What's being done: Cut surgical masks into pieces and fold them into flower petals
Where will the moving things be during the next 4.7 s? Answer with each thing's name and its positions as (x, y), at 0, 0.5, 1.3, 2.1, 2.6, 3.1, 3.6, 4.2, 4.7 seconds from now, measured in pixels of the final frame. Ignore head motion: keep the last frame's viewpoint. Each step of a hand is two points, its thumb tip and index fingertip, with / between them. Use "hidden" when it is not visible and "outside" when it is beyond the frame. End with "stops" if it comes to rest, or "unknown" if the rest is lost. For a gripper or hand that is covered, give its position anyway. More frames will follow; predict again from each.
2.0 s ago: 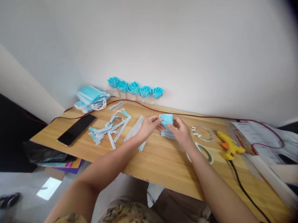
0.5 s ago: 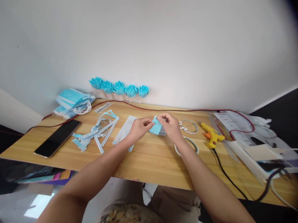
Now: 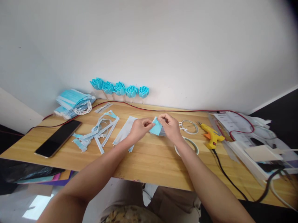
white-handled scissors: (188, 145) (188, 145) (188, 145) (183, 143) (187, 137) (172, 122) (166, 126) (164, 129) (161, 132)
folded blue mask piece: (156, 126) (155, 124) (152, 118) (147, 115) (145, 115) (142, 112) (142, 113) (137, 110) (136, 110)
left hand: (155, 124)/(152, 128) (153, 122)/(151, 125) (151, 117)/(150, 119) (147, 116)/(145, 115) (144, 115)/(143, 114) (142, 113)/(142, 112) (141, 114)/(142, 113) (136, 111)/(137, 110) (136, 111)/(136, 109)
right hand: (158, 118)/(159, 121) (154, 122)/(155, 117) (154, 121)/(155, 122) (182, 133)/(183, 133) (186, 136)/(186, 126) (171, 117)/(159, 117) (171, 121)/(157, 119) (169, 123)/(152, 125) (165, 125)/(148, 130)

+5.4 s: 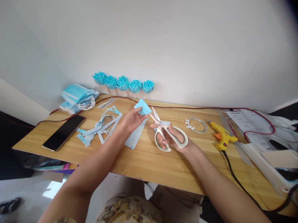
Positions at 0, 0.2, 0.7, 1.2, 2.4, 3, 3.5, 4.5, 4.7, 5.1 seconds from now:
folded blue mask piece: (143, 107) (146, 108) (148, 110) (147, 110) (147, 110) (143, 108) (147, 112) stops
left hand: (142, 108)/(143, 107) (145, 109)/(145, 109) (148, 110)/(148, 111) (148, 110)/(148, 111) (147, 108)/(147, 109) (146, 107)/(145, 109) (152, 112)/(151, 111) stops
right hand: (169, 124)/(150, 127) (170, 123)/(151, 125) (170, 121)/(152, 123) (169, 121)/(154, 124) (167, 123)/(153, 126) (167, 122)/(154, 128) (167, 123)/(156, 127) (167, 122)/(158, 128) (166, 123)/(157, 126) (165, 124)/(155, 119)

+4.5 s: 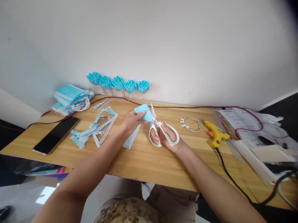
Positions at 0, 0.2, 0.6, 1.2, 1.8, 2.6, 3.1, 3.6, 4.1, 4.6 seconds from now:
white-handled scissors: (159, 128) (159, 128) (159, 128) (160, 129) (158, 130) (159, 128) (160, 129) (162, 127) (182, 117) (176, 131)
folded blue mask piece: (144, 112) (144, 113) (144, 112) (144, 112) (141, 112) (146, 117) (146, 116) (146, 117) (144, 115) (148, 118)
left hand: (147, 112)/(147, 112) (148, 112)/(147, 112) (148, 112)/(147, 112) (146, 109)/(147, 111) (143, 107)/(143, 111) (151, 115)/(151, 118) (150, 114)/(150, 117) (150, 115)/(148, 118) (148, 113)/(146, 115) (152, 115)/(151, 118)
right hand: (162, 122)/(154, 127) (161, 122)/(152, 126) (160, 123)/(150, 119) (163, 122)/(152, 126) (161, 123)/(151, 128) (162, 122)/(151, 125) (164, 123)/(150, 118) (164, 123)/(155, 126) (176, 113)/(177, 106) (174, 126)/(174, 120)

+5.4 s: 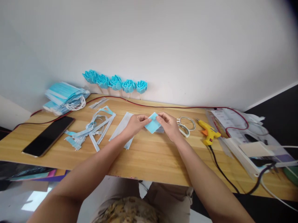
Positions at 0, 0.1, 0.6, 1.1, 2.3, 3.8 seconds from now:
folded blue mask piece: (153, 123) (154, 126) (156, 124) (159, 118) (154, 125) (156, 117)
left hand: (154, 120)/(150, 124) (155, 122)/(151, 125) (156, 122)/(151, 126) (153, 117)/(147, 123) (156, 122)/(152, 126) (146, 111)/(146, 118)
right hand: (156, 117)/(155, 118) (156, 117)/(155, 120) (161, 115)/(161, 122) (172, 109)/(169, 115) (157, 117)/(156, 109) (166, 111)/(165, 112)

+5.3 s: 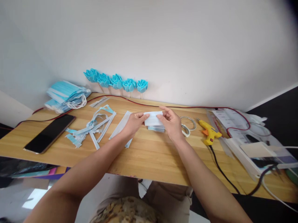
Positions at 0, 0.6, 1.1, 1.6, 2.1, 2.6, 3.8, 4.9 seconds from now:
folded blue mask piece: (153, 118) (154, 122) (155, 125) (158, 120) (159, 121) (159, 121) (150, 119) (149, 119)
left hand: (152, 114)/(151, 120) (152, 116)/(150, 122) (155, 120)/(151, 124) (157, 124)/(152, 128) (157, 125)/(150, 130) (156, 122)/(152, 130) (146, 111)/(145, 113) (147, 111)/(146, 114)
right hand: (157, 115)/(159, 107) (158, 115)/(158, 119) (155, 118)/(155, 120) (162, 114)/(161, 116) (161, 115)/(161, 118) (161, 115)/(161, 118) (156, 118)/(155, 115) (153, 120)/(156, 122)

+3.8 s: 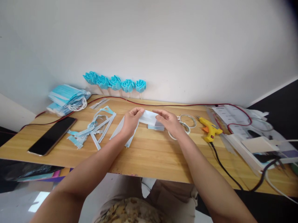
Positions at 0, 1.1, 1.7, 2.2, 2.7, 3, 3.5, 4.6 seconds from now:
folded blue mask piece: (149, 118) (148, 118) (162, 111) (165, 114) (154, 122) (155, 122) (155, 123) (154, 117)
stack of cut mask squares: (156, 126) (156, 126) (156, 126) (156, 126) (156, 126) (156, 126) (155, 126) (153, 120)
left hand: (145, 110)/(144, 112) (146, 110)/(145, 113) (151, 119)/(151, 116) (157, 138)/(158, 135) (159, 148)/(158, 138) (159, 144)/(157, 140) (159, 142)/(159, 137) (150, 122)/(149, 104)
right hand: (155, 116)/(154, 114) (152, 119)/(155, 121) (168, 109)/(167, 110) (169, 110)/(169, 112) (157, 120)/(155, 122) (158, 120)/(156, 122) (157, 120)/(155, 119) (154, 122)/(155, 116)

